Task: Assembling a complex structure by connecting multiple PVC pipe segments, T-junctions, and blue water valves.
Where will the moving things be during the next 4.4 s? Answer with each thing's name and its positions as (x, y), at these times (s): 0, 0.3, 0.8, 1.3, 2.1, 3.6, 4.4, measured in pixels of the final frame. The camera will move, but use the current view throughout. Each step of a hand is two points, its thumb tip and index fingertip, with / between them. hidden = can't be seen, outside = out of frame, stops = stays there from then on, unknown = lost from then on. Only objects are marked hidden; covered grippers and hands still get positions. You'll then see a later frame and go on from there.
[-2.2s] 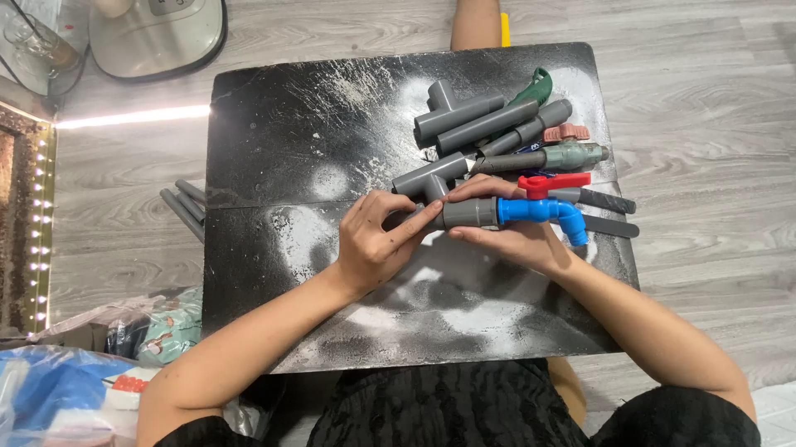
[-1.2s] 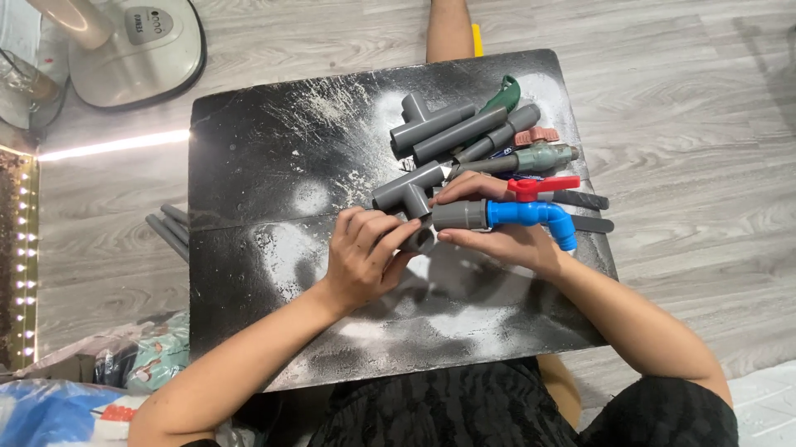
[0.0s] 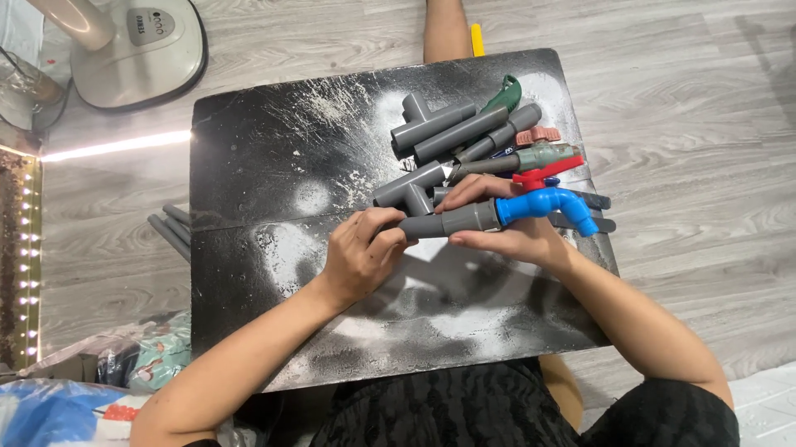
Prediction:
blue water valve with red handle: (520, 207) (515, 221) (511, 235) (513, 249) (531, 193) (552, 153) (560, 152)
short gray PVC pipe: (413, 228) (413, 232) (411, 239) (411, 243) (415, 226) (436, 275) (354, 211)
left hand: (406, 227)/(401, 234) (414, 237)/(401, 240) (415, 252)/(409, 239) (420, 245)/(421, 242) (425, 235)/(414, 211) (424, 247)/(416, 222) (359, 217)/(333, 193)
right hand: (449, 243)/(447, 209) (443, 247)/(444, 216) (435, 261)/(430, 227) (441, 265)/(415, 238) (457, 215)/(448, 208) (489, 155)/(490, 128) (499, 147)/(500, 126)

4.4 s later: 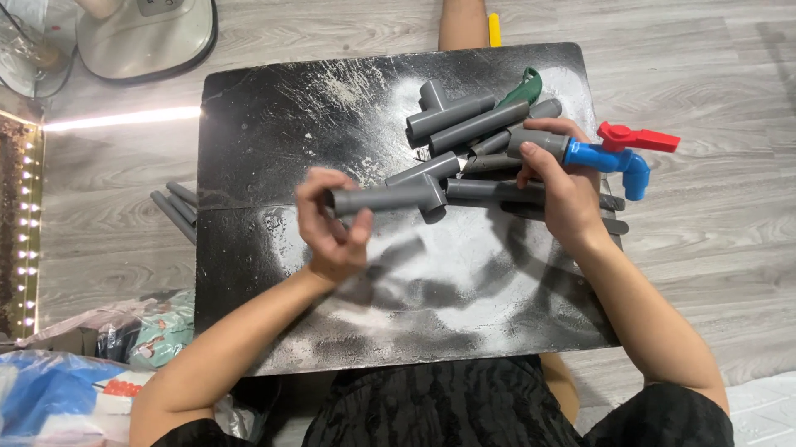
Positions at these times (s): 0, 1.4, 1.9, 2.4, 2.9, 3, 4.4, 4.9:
blue water valve with red handle: (585, 153) (567, 149) (564, 153) (484, 179) (467, 235) (460, 244) (454, 256) (454, 256)
short gray PVC pipe: (379, 199) (349, 124) (351, 182) (428, 259) stops
gray PVC T-junction: (425, 173) (425, 173) (425, 173) (425, 173) (425, 173) (429, 178) (391, 138) (348, 126)
gray PVC T-junction: (446, 114) (446, 114) (446, 114) (446, 114) (446, 114) (446, 114) (447, 116) (433, 100)
left hand: (374, 206)/(349, 179) (356, 153)/(361, 138) (393, 184)/(386, 172) (409, 258)/(420, 238) (422, 228)/(420, 209) (418, 218)/(418, 202) (401, 200)/(393, 170) (370, 168)/(347, 165)
right hand: (523, 144)/(524, 122) (507, 166)/(512, 178) (501, 169)/(505, 185) (473, 194)/(481, 155) (460, 237)/(446, 219) (456, 245)/(440, 230) (476, 121)/(462, 88) (438, 131)/(435, 81)

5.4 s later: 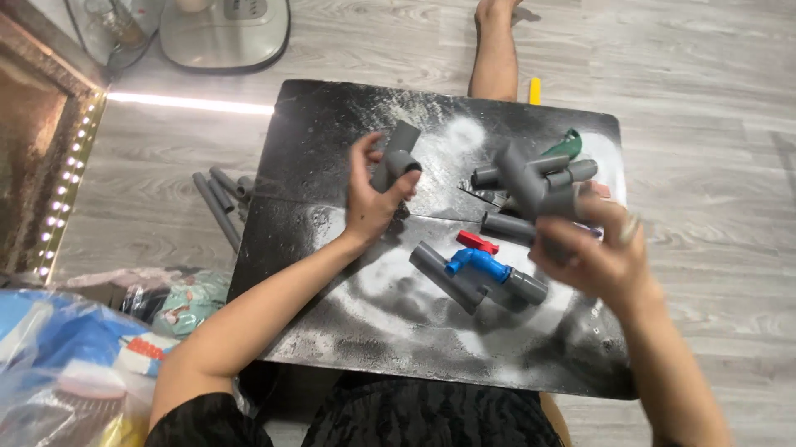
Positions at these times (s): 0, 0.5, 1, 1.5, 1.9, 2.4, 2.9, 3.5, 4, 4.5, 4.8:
gray PVC T-junction: (397, 156) (411, 184) (414, 195) (415, 194) (416, 193) (414, 196) (414, 200) (414, 200) (411, 199) (405, 195) (395, 183)
gray PVC T-junction: (537, 196) (488, 225) (487, 229) (486, 225) (482, 228) (481, 242) (478, 246) (478, 249) (476, 247) (474, 241) (475, 216)
left hand: (417, 176)/(381, 132) (434, 202)/(430, 168) (438, 210)/(442, 170) (434, 209)/(441, 175) (438, 211)/(442, 175) (446, 236)/(445, 194) (439, 239)/(441, 211) (438, 242)/(441, 210) (437, 239)/(436, 207) (433, 234)/(427, 199) (432, 217)/(420, 185)
right hand: (540, 233)/(545, 225) (497, 257)/(495, 246) (508, 262)/(482, 251) (509, 256)/(475, 243) (494, 239)/(488, 211) (517, 178)/(509, 125) (443, 82)/(469, 86) (444, 81)/(455, 90) (443, 75)/(453, 87) (454, 79)/(466, 75) (460, 128)/(459, 92)

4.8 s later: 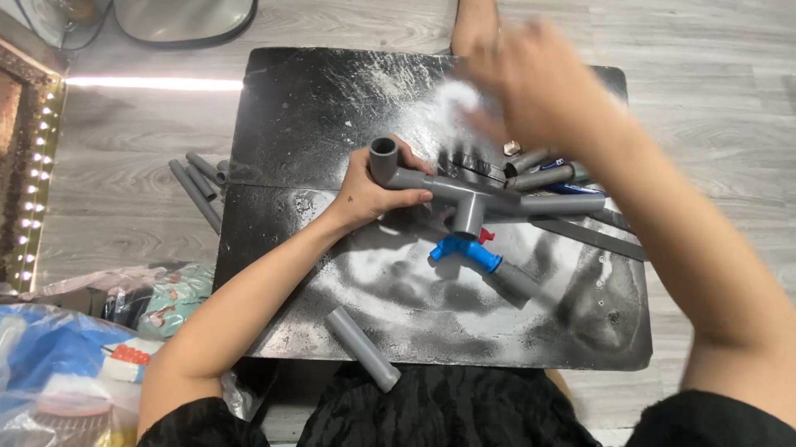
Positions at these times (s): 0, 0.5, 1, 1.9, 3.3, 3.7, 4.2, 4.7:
short gray PVC pipe: (362, 348) (362, 348) (362, 348) (362, 348) (362, 348) (359, 340) (463, 234) (482, 198)
gray PVC T-junction: (386, 166) (400, 178) (417, 203) (414, 208) (372, 162) (372, 162) (372, 149) (395, 158)
gray PVC T-junction: (473, 202) (487, 214) (491, 234) (490, 235) (463, 183) (460, 144) (438, 97) (444, 109)
left hand: (426, 203)/(413, 168) (448, 214)/(427, 182) (467, 239)/(451, 202) (468, 243)/(443, 209) (428, 186)/(395, 160) (405, 162)/(391, 141) (368, 139)/(376, 118) (390, 152)/(391, 140)
right hand: (458, 103)/(458, 61) (503, 220)/(491, 199) (499, 232)/(485, 222) (508, 249)/(484, 224) (496, 317)/(472, 290) (418, 375)/(379, 377) (462, 290)/(458, 288) (504, 225)/(522, 213)

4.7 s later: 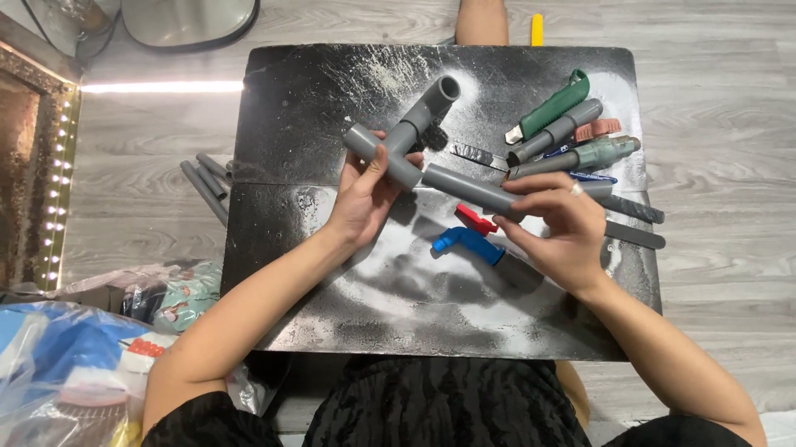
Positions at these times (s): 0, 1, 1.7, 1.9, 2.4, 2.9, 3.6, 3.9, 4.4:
short gray PVC pipe: (474, 191) (482, 194) (493, 201) (490, 218) (492, 252) (489, 256) (490, 247) (440, 110) (375, 77)
gray PVC T-junction: (384, 155) (395, 167) (406, 191) (397, 217) (406, 234) (403, 237) (400, 231) (361, 164) (396, 139)
gray PVC T-junction: (430, 104) (424, 72) (414, 89) (398, 123) (421, 144) (420, 143) (416, 129) (302, 79) (299, 153)
left hand: (379, 149)/(380, 138) (408, 170)/(388, 149) (389, 175)/(428, 142) (373, 199)/(429, 182) (395, 201)/(435, 205) (393, 198)/(432, 207) (387, 193)/(431, 199) (337, 134)/(373, 125) (396, 164)/(380, 129)
right hand: (494, 216)/(510, 203) (501, 211)/(519, 204) (516, 211)/(526, 212) (498, 229)/(513, 213) (481, 255)/(473, 231) (477, 261)/(468, 235) (479, 255)/(475, 217) (516, 195)/(532, 161) (539, 201)/(526, 190)

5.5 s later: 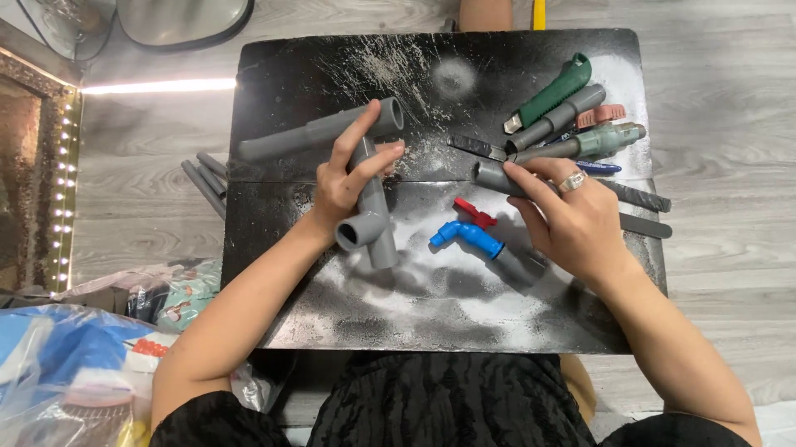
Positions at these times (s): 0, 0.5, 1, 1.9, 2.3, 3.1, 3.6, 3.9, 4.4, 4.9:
short gray PVC pipe: (276, 144) (275, 157) (283, 164) (294, 174) (293, 170) (301, 148) (302, 142) (300, 146) stops
gray PVC T-junction: (354, 127) (330, 103) (336, 108) (350, 118) (352, 121) (368, 125) stops
gray PVC T-junction: (372, 226) (383, 171) (387, 169) (397, 181) stops
long gray PVC pipe: (529, 186) (533, 190) (456, 249) (461, 255) (459, 255) (435, 265) stops
left hand: (395, 156)/(404, 146) (399, 170)/(386, 108) (425, 201)/(387, 123) (422, 230)/(409, 154) (421, 224)/(414, 165) (409, 186)/(409, 178) (410, 190)/(410, 180) (405, 189)/(407, 179) (412, 242)/(408, 180) (415, 243)/(408, 179)
right hand: (516, 192)/(508, 166) (507, 206)/(501, 211) (477, 289)/(476, 287) (471, 283)/(473, 292) (466, 284)/(463, 286) (467, 356)/(434, 321) (458, 328)/(433, 323) (461, 336)/(437, 328) (453, 338)/(440, 325) (452, 332)/(440, 321)

